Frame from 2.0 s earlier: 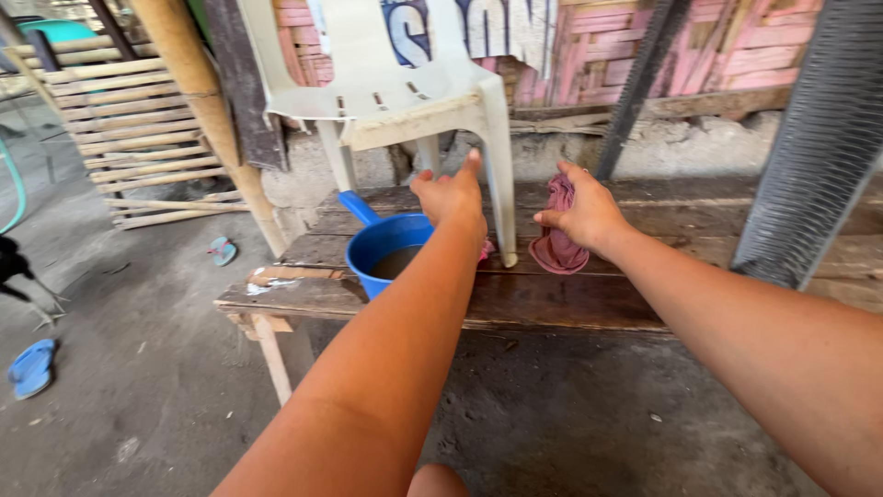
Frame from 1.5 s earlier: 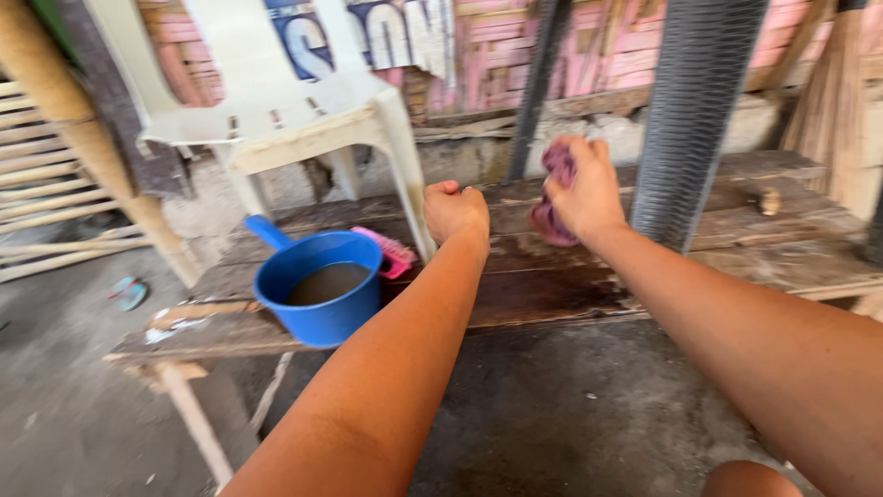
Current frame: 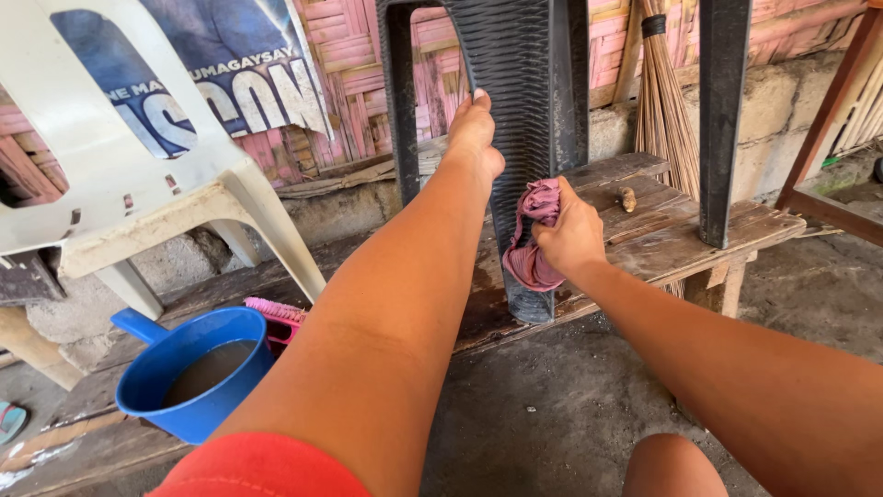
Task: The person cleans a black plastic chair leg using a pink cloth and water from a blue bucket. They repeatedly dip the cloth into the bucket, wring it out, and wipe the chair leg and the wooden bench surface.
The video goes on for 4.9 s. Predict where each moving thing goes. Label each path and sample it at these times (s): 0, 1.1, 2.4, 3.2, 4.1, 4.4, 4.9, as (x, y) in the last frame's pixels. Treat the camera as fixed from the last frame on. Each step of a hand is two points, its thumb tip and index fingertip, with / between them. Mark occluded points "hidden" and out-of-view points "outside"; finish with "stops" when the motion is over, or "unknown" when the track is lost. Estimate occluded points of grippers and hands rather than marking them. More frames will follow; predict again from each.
pink cloth: (533, 237) (540, 224) (611, 154) (592, 149) (730, 167) (734, 172) (733, 178)
black plastic chair: (517, 69) (478, 41) outside (538, 34) (641, 6) (660, 20) (674, 34)
left hand: (480, 90)/(476, 94) (455, 71)/(462, 85) (509, 53)/(534, 50) (542, 135)/(554, 132) (656, 107)/(669, 102) (624, 114)/(618, 102) (491, 165)/(474, 150)
right hand: (537, 226)/(549, 185) (547, 209)/(553, 180) (613, 141)/(628, 108) (575, 138)/(607, 89) (722, 160)/(751, 130) (726, 165)/(751, 129) (726, 174)/(744, 132)

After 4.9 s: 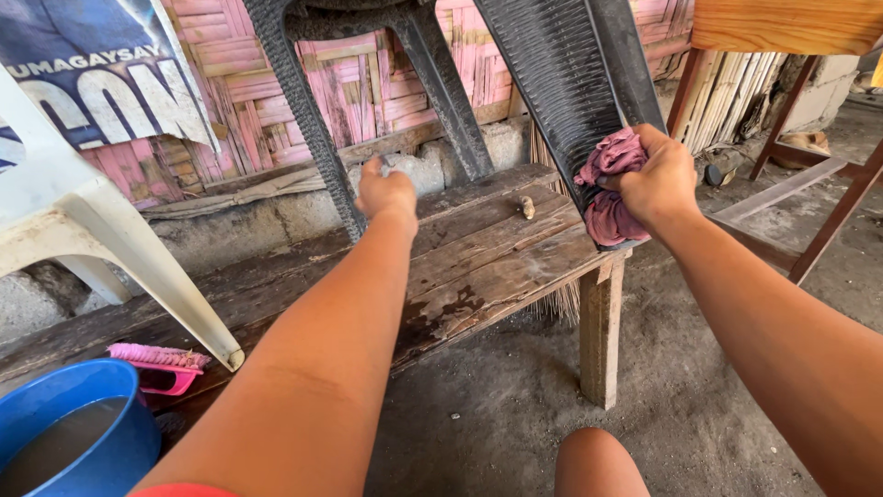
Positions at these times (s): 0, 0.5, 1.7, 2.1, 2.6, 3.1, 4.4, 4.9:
pink cloth: (610, 186) (609, 188) (625, 183) (627, 178) (624, 186) (655, 123) (617, 131) (415, 254)
black plastic chair: (552, 55) (557, 71) (569, 70) (571, 76) (572, 72) (571, 48) (298, 37) (267, 59)
left hand: (395, 178)/(377, 162) (373, 206)/(336, 211) (370, 232)/(335, 225) (363, 240)/(331, 231) (358, 242)/(326, 236) (372, 245)/(336, 252) (367, 223)/(316, 220) (372, 218)/(301, 218)
right hand: (604, 183)/(615, 145) (597, 181)/(606, 152) (635, 172)/(638, 154) (618, 168)/(633, 144) (628, 174)/(638, 150) (641, 121)/(668, 97) (644, 146)/(626, 109) (411, 234)/(426, 193)

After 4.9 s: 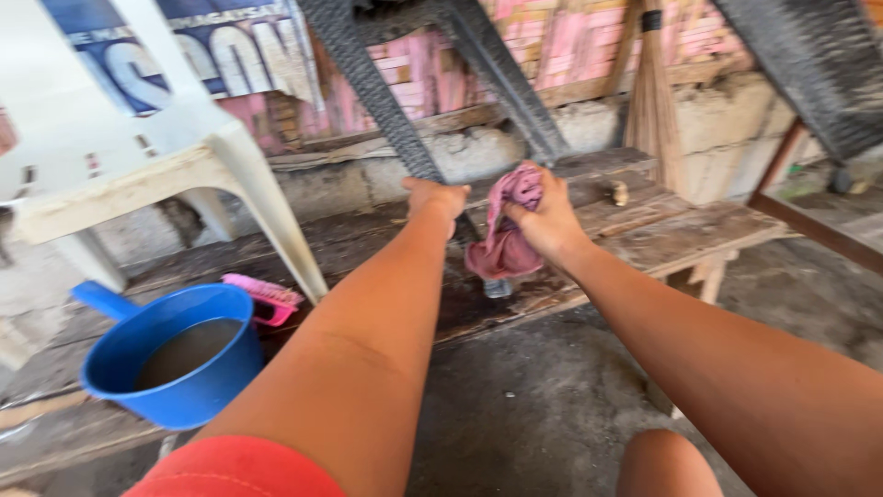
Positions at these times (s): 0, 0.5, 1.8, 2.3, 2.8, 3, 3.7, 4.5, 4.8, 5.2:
pink cloth: (508, 228) (465, 268) (605, 294) (607, 280) (578, 252) (546, 236) (362, 269) (345, 264) (292, 227) (274, 312)
black plastic chair: (393, 21) (386, 29) (328, 151) (342, 158) (344, 156) (332, 148) stops
blue bucket with handle: (177, 355) (177, 355) (177, 355) (177, 355) (177, 355) (177, 355) (171, 369) (154, 384) (91, 415) (91, 415)
left hand: (468, 188)/(399, 181) (431, 140)/(378, 142) (500, 245)/(459, 275) (497, 235)/(473, 258) (479, 255)/(468, 275) (450, 258)/(441, 266) (281, 295)/(253, 266) (331, 262)/(285, 253) (252, 228)/(288, 251) (247, 272)/(242, 287)
right hand: (507, 208)/(526, 168) (470, 249)/(473, 222) (608, 279)/(578, 252) (612, 267)/(590, 242) (583, 235)/(588, 218) (548, 217)/(552, 199) (359, 250)/(367, 231) (345, 246)/(341, 226) (281, 213)/(296, 203) (266, 298)/(258, 282)

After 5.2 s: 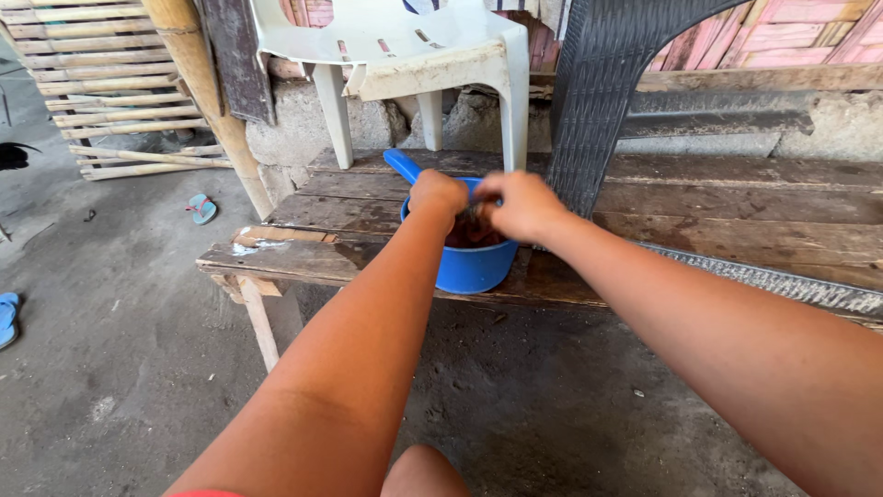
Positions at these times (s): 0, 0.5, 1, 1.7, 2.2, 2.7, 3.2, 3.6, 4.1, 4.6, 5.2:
pink cloth: (473, 226) (477, 238) (471, 185) (493, 222) (487, 196) (496, 182) (658, 172) (742, 213) (751, 258) (679, 232) (833, 261)
black plastic chair: (596, 83) (596, 83) (596, 83) (596, 83) (596, 83) (596, 83) (596, 83) (562, 81) (568, 100) (557, 111) (571, 107)
left hand: (461, 183)/(448, 195) (473, 221)/(470, 238) (447, 153)/(470, 164) (455, 167)/(449, 186) (458, 160)/(475, 170) (455, 142)/(464, 157) (625, 128)/(613, 124) (628, 233)/(624, 234) (630, 243)/(618, 245) (623, 252)/(615, 251) (635, 250)/(628, 250)
right hand: (478, 211)/(472, 194) (495, 241)/(480, 222) (482, 171)/(479, 163) (475, 157)/(469, 167) (485, 153)/(473, 167) (489, 132)/(477, 148) (678, 149)/(672, 141) (751, 201)/(755, 184) (740, 267)/(748, 250) (680, 235)/(687, 222) (826, 262)/(858, 255)

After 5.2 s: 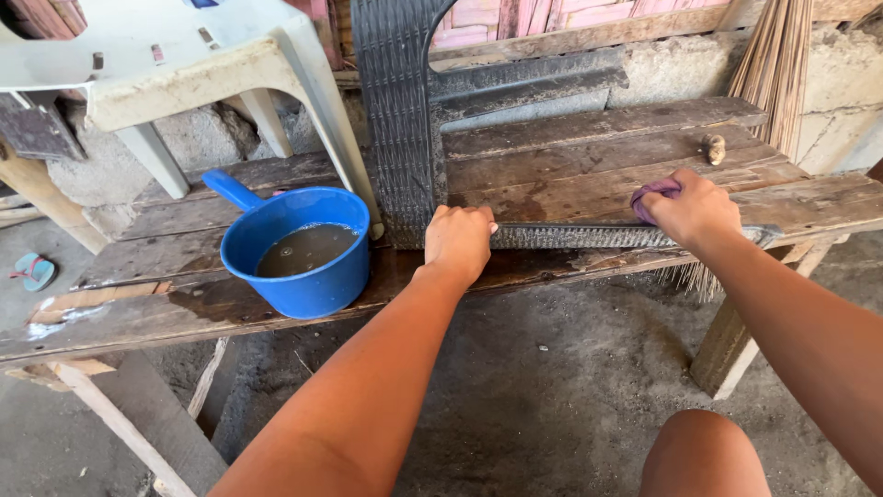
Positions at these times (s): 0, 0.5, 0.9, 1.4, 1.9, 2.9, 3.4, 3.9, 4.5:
pink cloth: (651, 199) (469, 197) (543, 209) (548, 206) (552, 203) (519, 216) (664, 193) (647, 213) (689, 139)
black plastic chair: (397, 97) (395, 100) (394, 96) (407, 92) (403, 89) (393, 95) (390, 76) stops
left hand: (489, 227)/(484, 227) (481, 221)/(476, 225) (482, 223)/(469, 228) (490, 222)/(482, 221) (493, 221)/(482, 224) (487, 224)/(477, 222) (506, 219)/(497, 212) (564, 223)/(550, 224) (566, 212)/(553, 201)
right hand: (645, 201)/(669, 189) (475, 203)/(464, 194) (548, 213)/(532, 205) (485, 215)/(468, 209) (592, 210)/(589, 215) (529, 214)/(520, 206) (671, 191)/(673, 182) (668, 208)/(678, 219) (702, 137)/(695, 113)

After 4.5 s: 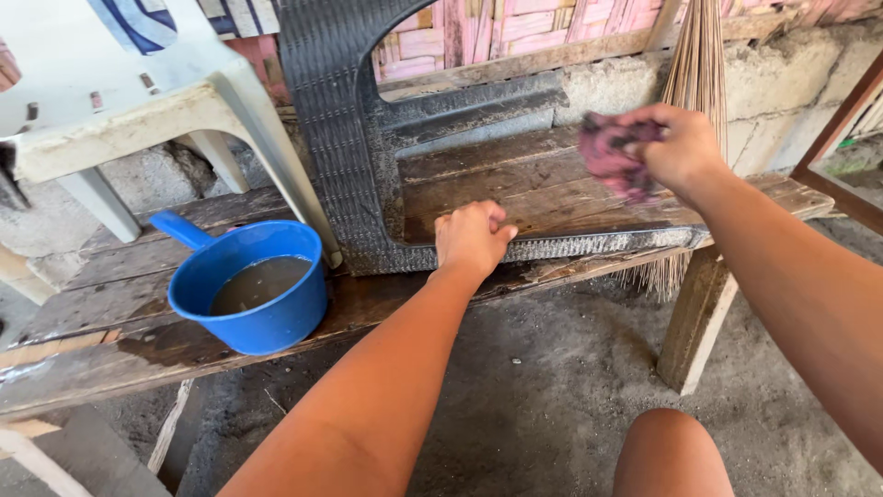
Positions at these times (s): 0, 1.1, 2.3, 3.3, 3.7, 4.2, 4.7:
pink cloth: (620, 155) (370, 238) (296, 259) (281, 223) (280, 237) (283, 235) (296, 156)
black plastic chair: (337, 117) (340, 89) stops
left hand: (515, 230)/(503, 221) (309, 187)/(300, 174) (292, 278)/(302, 245) (257, 212)/(274, 226) (238, 218)/(260, 228) (229, 214)/(258, 220) (284, 164)/(279, 146)
right hand: (631, 153)/(622, 131) (381, 225)/(373, 201) (304, 276)/(307, 273) (260, 202)/(263, 213) (259, 199)/(262, 220) (262, 194)/(263, 216) (298, 160)/(300, 121)

